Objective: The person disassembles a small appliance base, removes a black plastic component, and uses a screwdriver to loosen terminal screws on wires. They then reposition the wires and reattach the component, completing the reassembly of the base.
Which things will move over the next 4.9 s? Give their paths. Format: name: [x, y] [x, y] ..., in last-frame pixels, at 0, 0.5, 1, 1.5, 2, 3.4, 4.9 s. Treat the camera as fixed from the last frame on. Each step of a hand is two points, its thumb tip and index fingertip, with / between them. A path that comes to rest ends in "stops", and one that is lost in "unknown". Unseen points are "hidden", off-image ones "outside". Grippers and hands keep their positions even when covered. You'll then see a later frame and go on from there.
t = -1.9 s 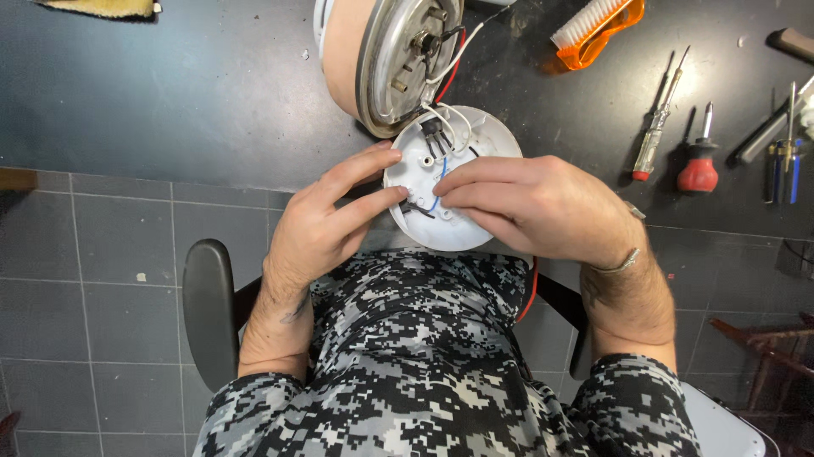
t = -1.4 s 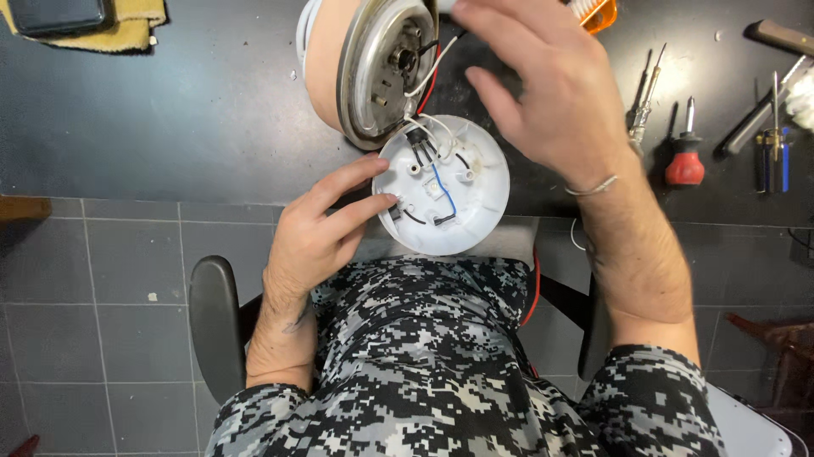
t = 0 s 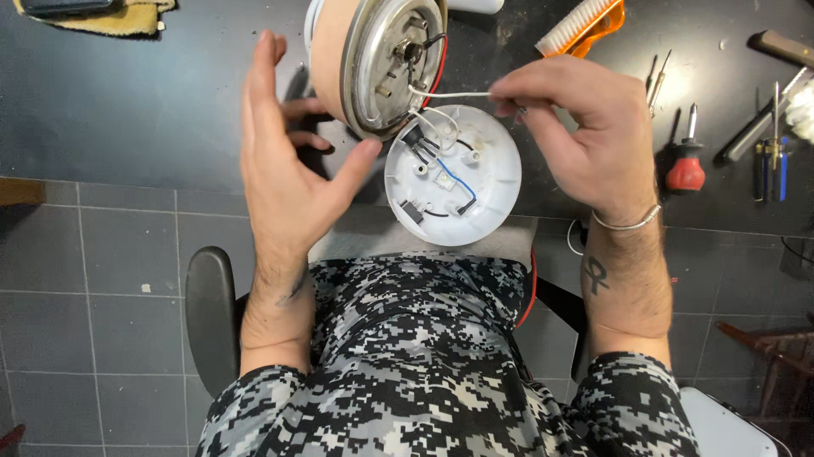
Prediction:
peach and white kettle body: [376, 61] [377, 59] [386, 65] [403, 67] [409, 70] [415, 77] [442, 72]
white wire with black terminal: [460, 95] [449, 115] [432, 147] [442, 155] [466, 137] stops
blue wire with black terminal: [457, 179] [457, 179] [457, 179] [457, 179] [453, 185] [445, 175] [425, 179]
left hand: [369, 137]/[267, 42] [377, 122]/[311, 41] [377, 134]/[338, 65] [380, 130]/[357, 67] [379, 129]/[358, 68] [376, 128]/[364, 80] [449, 294]/[358, 177]
right hand: [540, 102]/[500, 87] [498, 137]/[468, 140] [453, 201]/[429, 193] [479, 196]/[471, 188] [480, 210]/[475, 209] [458, 211]/[447, 216] [432, 219]/[425, 221]

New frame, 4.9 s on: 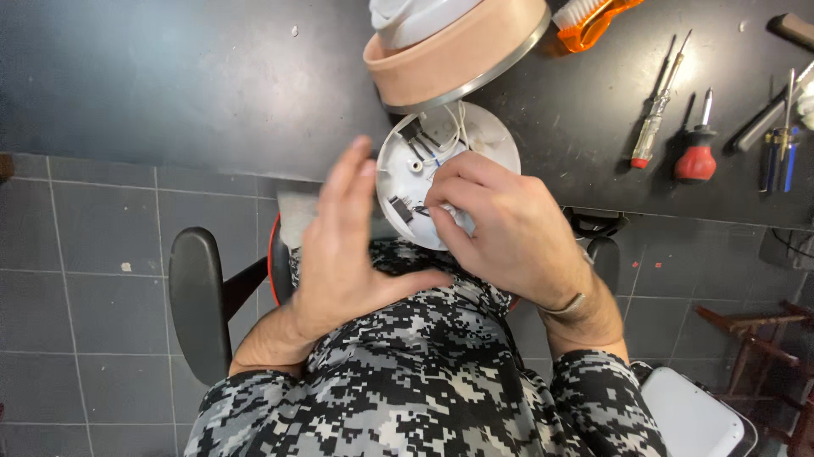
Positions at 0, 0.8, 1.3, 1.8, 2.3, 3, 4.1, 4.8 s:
white wire with black terminal: [460, 133] [460, 133] [460, 133] [460, 133] [460, 133] [460, 133] [460, 133] [478, 131]
blue wire with black terminal: [438, 164] hidden hidden hidden hidden [427, 182] [457, 169] [457, 169]
left hand: [454, 286]/[364, 159] [446, 248]/[400, 172] [440, 243]/[402, 136] [442, 246]/[406, 140] [441, 244]/[404, 141] stops
right hand: [439, 207]/[432, 208] [446, 194]/[438, 197] [428, 186]/[445, 199] [440, 180]/[454, 197] [432, 185]/[453, 198] [441, 175]/[457, 172] [514, 124]/[515, 135] [480, 164]/[471, 155]

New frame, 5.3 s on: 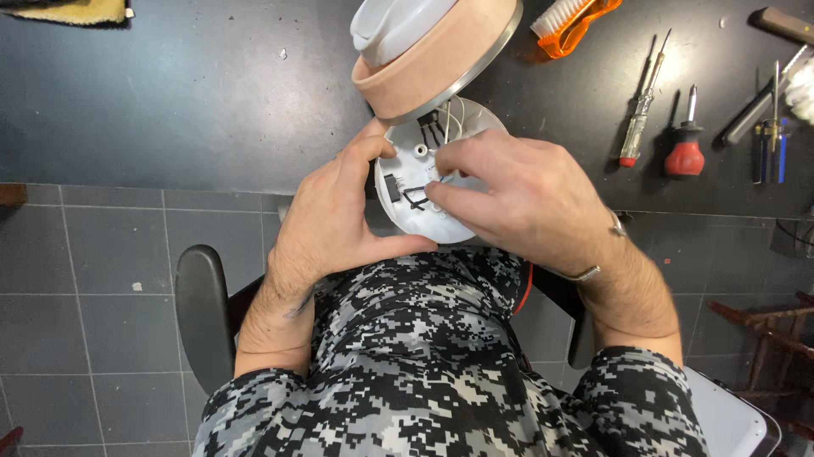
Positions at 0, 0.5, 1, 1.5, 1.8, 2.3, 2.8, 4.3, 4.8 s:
white wire with black terminal: [448, 133] [446, 138] [448, 135] [423, 165] [416, 172] [413, 172] [410, 173] [406, 175] [430, 143]
right hand: [451, 183]/[445, 190] [434, 189]/[431, 194] [433, 185]/[433, 190] [439, 156]/[437, 160] [434, 158]/[436, 166] [432, 154]/[443, 169] [426, 166]/[442, 172] [410, 166]/[427, 168] [447, 172]/[445, 167]

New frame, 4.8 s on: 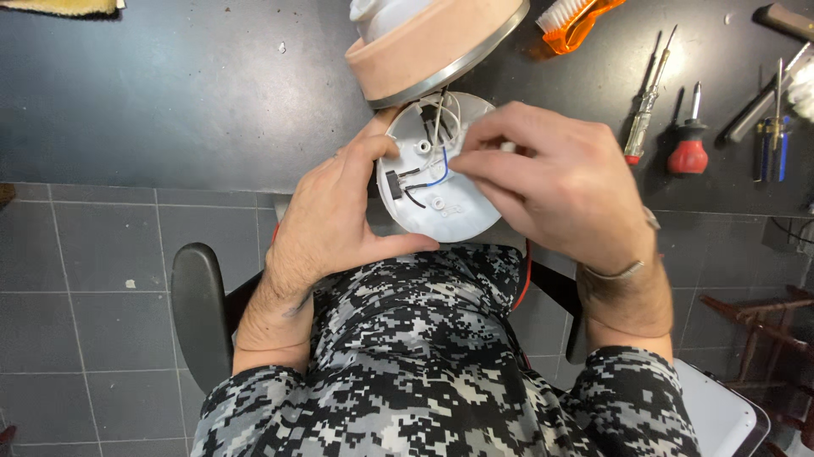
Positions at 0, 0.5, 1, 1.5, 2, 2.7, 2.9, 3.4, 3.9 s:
peach and white kettle body: [435, 42] [435, 42] [435, 42] [435, 42] [435, 42] [435, 42] [435, 42] [436, 50] [453, 45]
left hand: [434, 249]/[391, 154] [434, 248]/[392, 152] [434, 250]/[394, 152] [435, 250]/[396, 150] [435, 248]/[396, 152] [421, 236]/[394, 178] [416, 239]/[400, 171] [463, 250]/[407, 185] [445, 240]/[419, 177]
right hand: [453, 171]/[450, 165] [439, 171]/[469, 186] [438, 172]/[457, 188] [428, 169]/[449, 183] [465, 175]/[476, 174] [489, 176]/[494, 174] [503, 173]/[509, 166] [522, 11]/outside [476, 93]/outside

